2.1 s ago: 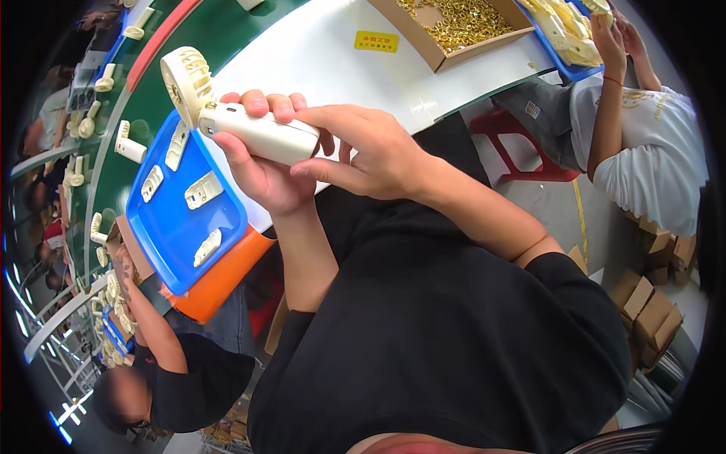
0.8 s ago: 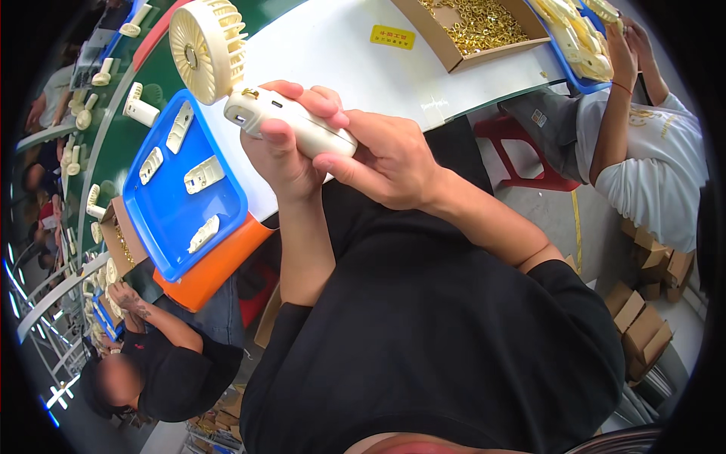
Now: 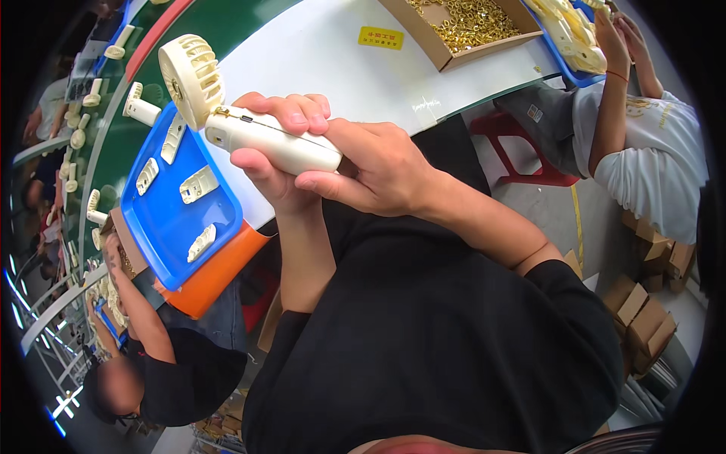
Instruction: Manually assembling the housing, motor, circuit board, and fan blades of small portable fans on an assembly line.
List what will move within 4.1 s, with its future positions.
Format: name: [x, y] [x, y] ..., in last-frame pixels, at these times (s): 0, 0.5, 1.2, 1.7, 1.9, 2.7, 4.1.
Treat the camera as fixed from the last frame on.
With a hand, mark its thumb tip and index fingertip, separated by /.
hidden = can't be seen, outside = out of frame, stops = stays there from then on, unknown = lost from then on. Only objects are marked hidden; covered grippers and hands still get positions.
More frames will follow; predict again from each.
cream handheld fan with gold trim: [227, 120] [243, 110] [246, 98] [244, 112] [241, 106] [254, 103] [265, 86]
cream fan handle cover: [272, 149] [288, 134] [293, 123] [294, 137] [292, 132] [301, 125] [303, 106]
left hand: [218, 185]/[259, 100] [226, 147]/[201, 121] [241, 120]/[254, 92] [238, 164]/[280, 95] [244, 156]/[285, 89] [223, 114]/[283, 82] [230, 101]/[292, 66]
right hand: [302, 190]/[311, 142] [319, 170]/[322, 129] [321, 158]/[322, 119] [317, 176]/[321, 127] [315, 171]/[324, 118] [330, 150]/[329, 111] [327, 124]/[321, 113]

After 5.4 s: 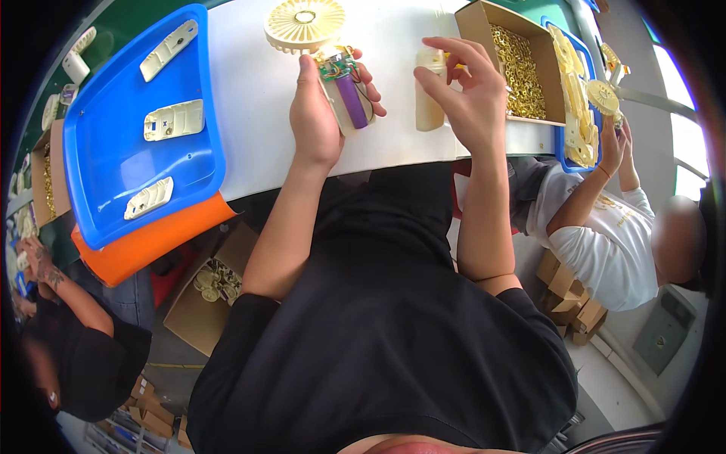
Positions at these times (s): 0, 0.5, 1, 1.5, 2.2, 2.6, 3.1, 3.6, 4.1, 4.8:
cream handheld fan with gold trim: [329, 61] [328, 64] [326, 62] [318, 67] [320, 64] [293, 37] [328, 26] [344, 66] [363, 85] [363, 87]
small gold hinge cap: hidden hidden hidden hidden [278, 99] [278, 99] [288, 74] [306, 39] hidden hidden
left hand: [298, 57]/[361, 56] [296, 64]/[344, 47] [308, 68]/[346, 57] [305, 77]/[335, 60] [337, 81]/[349, 64] [364, 76]/[366, 73] [379, 81]/[375, 83] [368, 87]/[371, 76] [374, 110]/[378, 98] [380, 108]/[377, 91]
right hand: [414, 76]/[418, 45] [369, 95]/[369, 84] [366, 103]/[364, 89] [353, 124]/[342, 105] [363, 119]/[354, 97] [305, 59]/[288, 54] [292, 83]/[292, 78] [319, 23]/[328, 27] [368, 63]/[368, 63] [361, 67]/[364, 62]

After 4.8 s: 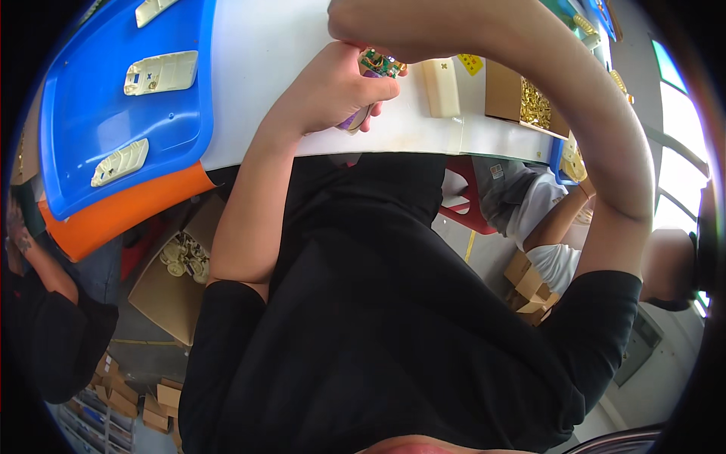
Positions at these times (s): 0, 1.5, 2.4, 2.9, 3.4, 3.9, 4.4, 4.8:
cream handheld fan with gold trim: [380, 64] [371, 49] [327, 22] [323, 16] [326, 18] [326, 20] [351, 21] [378, 29]
cream fan handle cover: [441, 86] [441, 86] [441, 86] [441, 86] [433, 68] [422, 74] [427, 74] [419, 72]
small gold hinge cap: hidden hidden [310, 26] [311, 24] [311, 23] [308, 23] [337, 16] hidden
left hand: [395, 89]/[392, 72] [385, 82]/[396, 65] [358, 56]/[364, 23] [357, 44]/[350, 13] [356, 42]/[352, 18] [365, 37]/[366, 29] [373, 35]/[374, 21] [320, 18]/[387, 6]
right hand: [383, 42]/[385, 38] [367, 29]/[362, 20] [372, 113]/[377, 85] [374, 125]/[355, 81] [431, 85]/[449, 73] [421, 96]/[426, 53] [405, 101]/[438, 54] [400, 94]/[433, 55]

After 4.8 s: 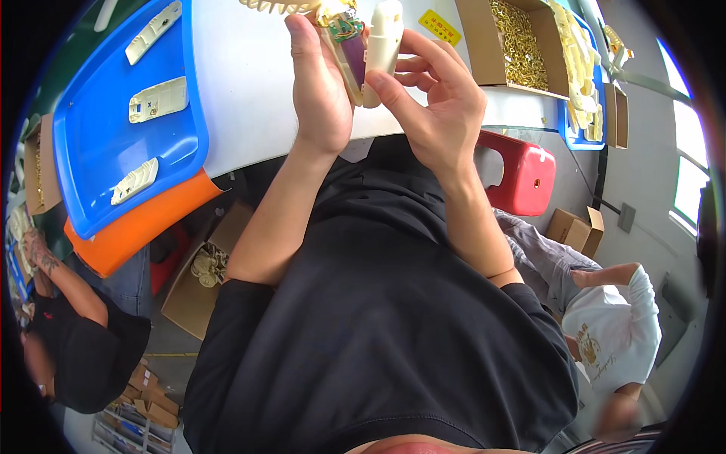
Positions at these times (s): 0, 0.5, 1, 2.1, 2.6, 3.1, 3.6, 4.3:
cream handheld fan with gold trim: [335, 23] [343, 18] [338, 21] [301, 47] outside [462, 13] [466, 16] [427, 42]
cream fan handle cover: [382, 52] [369, 54] [358, 47] [342, 66] [402, 29] [437, 47] [447, 50] [428, 95]
left hand: [275, 27]/outside [310, 22]/[368, 8] [371, 34]/[361, 20] [387, 69]/[355, 38] [416, 48]/[410, 18] [431, 65]/[431, 18] [426, 74]/[429, 31] [398, 24]/[426, 43]
right hand: [368, 77]/[394, 34] [365, 84]/[388, 42] [363, 89]/[383, 52] [433, 14]/[382, 68] outside/[383, 23] [470, 8]/[426, 19] [513, 30]/[438, 23] [508, 58]/[393, 49]

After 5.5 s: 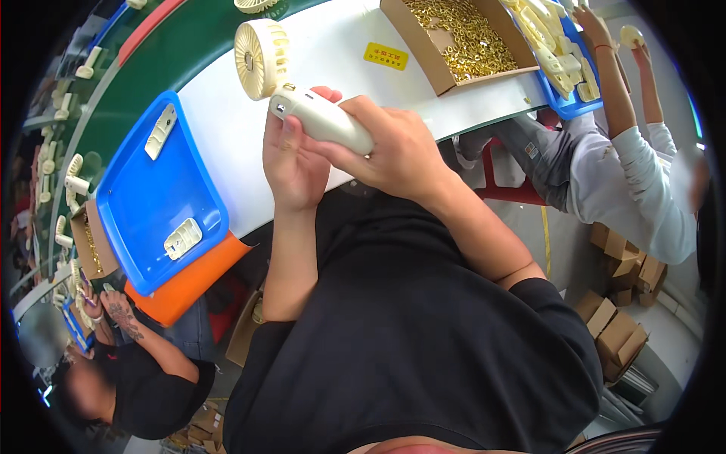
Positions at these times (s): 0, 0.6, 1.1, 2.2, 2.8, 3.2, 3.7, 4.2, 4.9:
cream handheld fan with gold trim: [286, 98] [281, 21] outside outside outside outside outside outside hidden
cream fan handle cover: [321, 127] [328, 49] [314, 20] outside outside outside outside outside hidden
cream fan with exposed purple battery: [263, 5] [263, 5] [263, 5] [263, 5] [263, 5] [263, 5] outside [195, 39] [253, 34]
left hand: [281, 117]/[305, 85] [313, 59]/[323, 52] [327, 52]/[325, 33] [320, 6]/outside [344, 44]/[345, 39] [344, 41]/[346, 39] [354, 34]/[358, 34] [258, 13]/outside [253, 14]/[297, 10]
right hand: [328, 142]/[345, 115] [335, 97]/[346, 70] [341, 73]/[336, 56] outside outside outside outside [296, 35]/[294, 4] [315, 30]/[302, 20]

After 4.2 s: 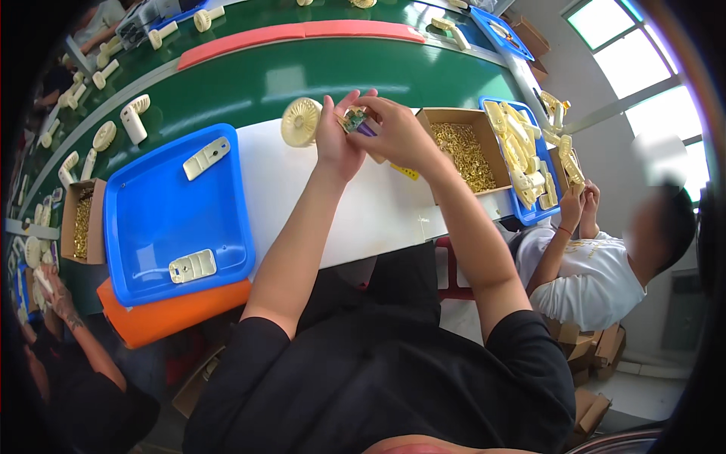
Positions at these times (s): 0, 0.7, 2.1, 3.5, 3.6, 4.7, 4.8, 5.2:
cream fan with exposed purple battery: [343, 120] [347, 127] [419, 141] [412, 145] [411, 145] [403, 142] [405, 138] [383, 122]
left hand: [328, 100]/[367, 97] [330, 102]/[360, 113] [378, 136]/[402, 148] [393, 159]/[403, 160] [393, 159]/[403, 160] [375, 145]/[395, 160] [377, 140]/[397, 154] [361, 107]/[385, 128]
right hand: [353, 132]/[356, 105] [374, 137]/[369, 126] [418, 87]/[416, 78] [403, 119]/[416, 103] [403, 119]/[416, 103] [386, 107]/[402, 99] [392, 95]/[402, 94] [409, 140]/[405, 129]

